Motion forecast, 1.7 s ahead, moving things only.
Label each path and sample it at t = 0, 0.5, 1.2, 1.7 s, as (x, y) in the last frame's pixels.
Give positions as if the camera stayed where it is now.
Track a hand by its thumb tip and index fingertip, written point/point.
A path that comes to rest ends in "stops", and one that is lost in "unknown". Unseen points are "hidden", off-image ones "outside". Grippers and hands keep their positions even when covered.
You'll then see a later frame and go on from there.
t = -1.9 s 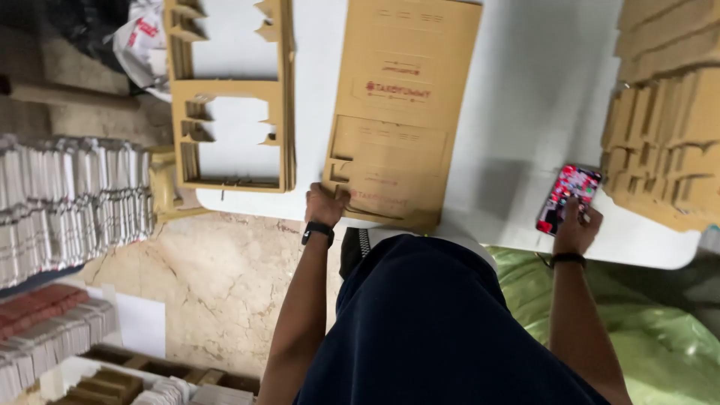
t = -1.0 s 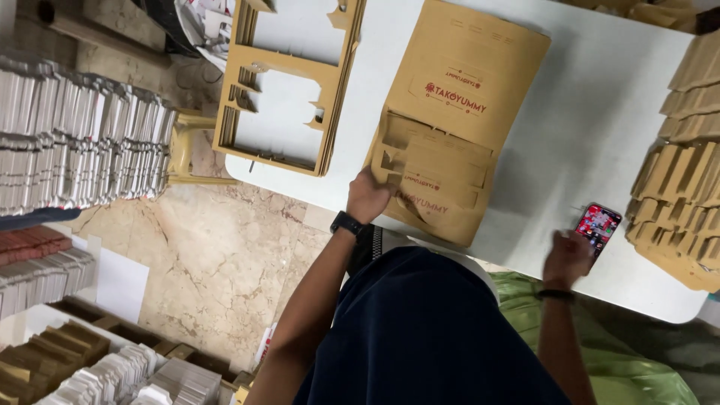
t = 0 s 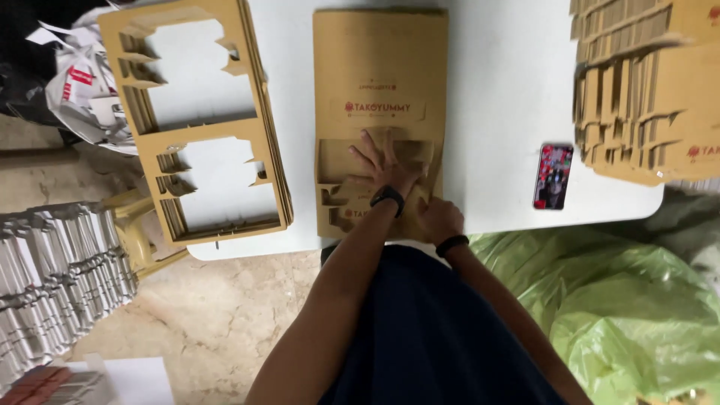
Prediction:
left hand: (424, 169)/(386, 128) (421, 192)/(400, 144) (415, 213)/(406, 154) (417, 214)/(408, 154)
right hand: (415, 200)/(429, 212) (428, 205)/(429, 221) (413, 203)/(415, 214) (408, 212)/(404, 220)

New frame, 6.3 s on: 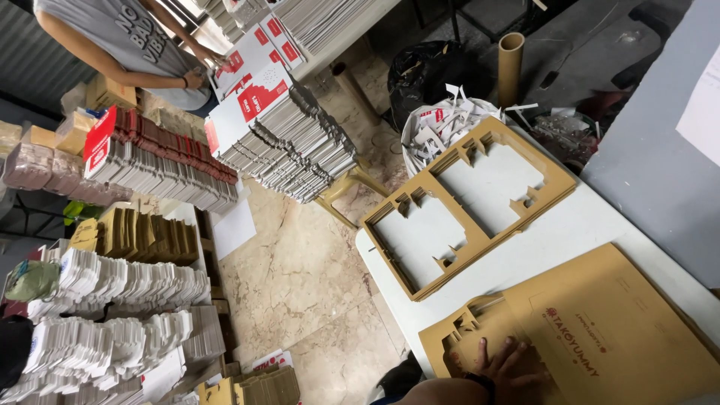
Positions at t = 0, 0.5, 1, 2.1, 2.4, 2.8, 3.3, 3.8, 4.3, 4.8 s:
bunch of brown die-cut cardboard sheets: (546, 343) (539, 335) (538, 348) (546, 355) (543, 348) (542, 353) (555, 375) (561, 383) (562, 381) (551, 354)
bunch of brown Takoyummy box blanks: (495, 354) (490, 349) (497, 372) (493, 375) (492, 366) (493, 371) (496, 373) (501, 386) outside outside
left hand: (526, 401)/(542, 376) (521, 389)/(538, 369) outside outside outside/(461, 402) outside/(496, 393) outside/(499, 394) outside/(505, 396) outside/(494, 397) (440, 400)/(451, 397)

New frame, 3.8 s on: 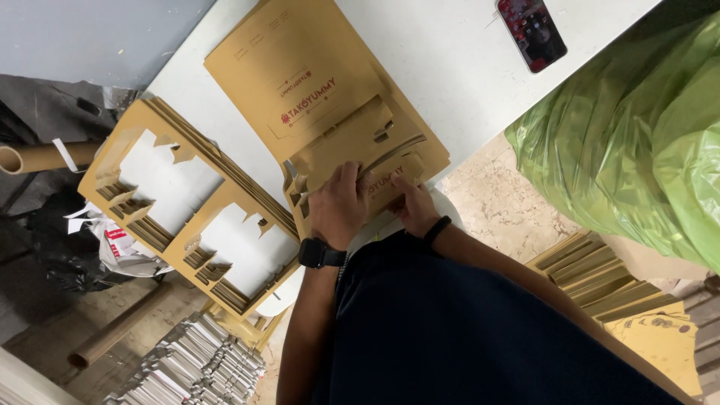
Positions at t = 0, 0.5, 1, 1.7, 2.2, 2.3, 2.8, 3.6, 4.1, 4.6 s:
bunch of brown Takoyummy box blanks: (360, 166) (470, 166) outside outside outside stops
left hand: (372, 173)/(357, 170) (375, 178)/(364, 178) (399, 216)/(394, 205) (399, 212)/(391, 191) (401, 212)/(394, 207) stops
right hand: (390, 171)/(398, 174) (509, 167)/(511, 160) outside outside (552, 43)/(543, 24) (542, 34)/(525, 18) (557, 20)/(542, 6) (553, 38)/(559, 15) (566, 32)/(562, 21) (567, 37)/(559, 23)

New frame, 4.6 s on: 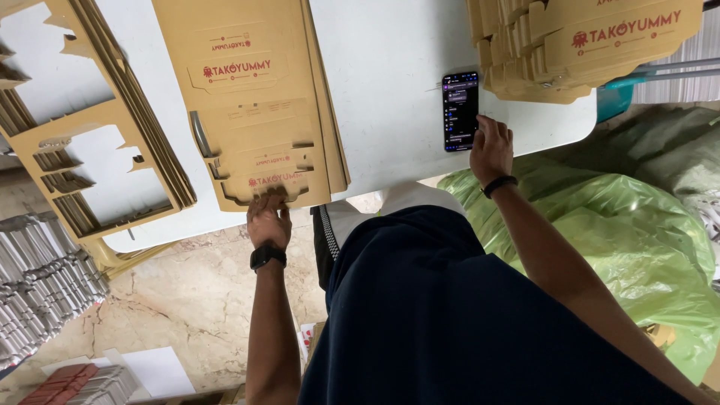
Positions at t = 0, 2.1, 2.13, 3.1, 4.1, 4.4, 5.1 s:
bunch of brown die-cut cardboard sheets: (248, 96) (144, 96) (139, 92) (181, 105) (240, 95) stops
right hand: (479, 133)/(477, 118) (291, 212)/(316, 158) (294, 208)/(315, 164) (297, 162)/(308, 160) (303, 153)/(326, 149) (295, 152)/(322, 150) (302, 204)/(296, 159)

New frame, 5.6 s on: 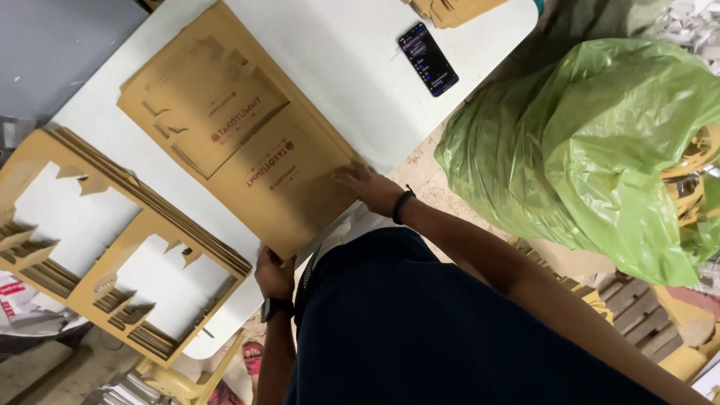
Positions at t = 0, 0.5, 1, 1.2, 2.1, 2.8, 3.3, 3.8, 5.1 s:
left hand: (294, 257)/(269, 242) (269, 243)/(267, 251) (274, 232)/(269, 246) (275, 235)/(269, 253) (270, 238)/(269, 254) (277, 233)/(276, 247) (273, 248)/(279, 239) (282, 251)/(292, 242) (332, 211)/(325, 210)
right hand: (360, 198)/(332, 175) (359, 196)/(340, 168) (284, 236)/(300, 237) (276, 240)/(297, 235) (270, 234)/(282, 212) (286, 224)/(297, 225) (277, 230)/(298, 225) (292, 227)/(310, 215) (308, 214)/(311, 207)

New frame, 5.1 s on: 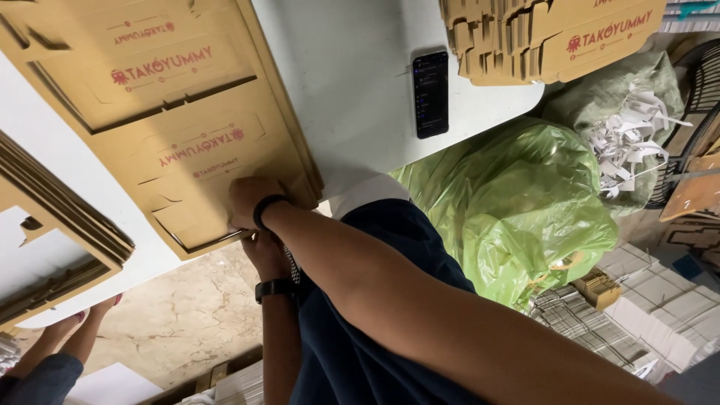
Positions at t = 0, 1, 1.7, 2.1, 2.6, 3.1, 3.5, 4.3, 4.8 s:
bunch of brown die-cut cardboard sheets: (174, 109) (175, 108) (172, 106) (174, 102) (176, 99) (172, 100) (179, 106) (179, 110) (193, 101)
left hand: (265, 222)/(257, 217) (264, 223)/(270, 235) (263, 230)/(272, 234) (267, 228)/(276, 232) (269, 221)/(276, 225) (265, 228)/(263, 221) (264, 218)/(269, 225) (294, 197)/(276, 142) (161, 165)/(122, 149)
right hand: (237, 223)/(242, 210) (235, 222)/(242, 205) (234, 220)/(240, 203) (234, 218)/(241, 200) (236, 217)/(244, 199) (234, 215)/(244, 206) (294, 158)/(305, 174) (298, 201)/(303, 222) (309, 203)/(311, 219)

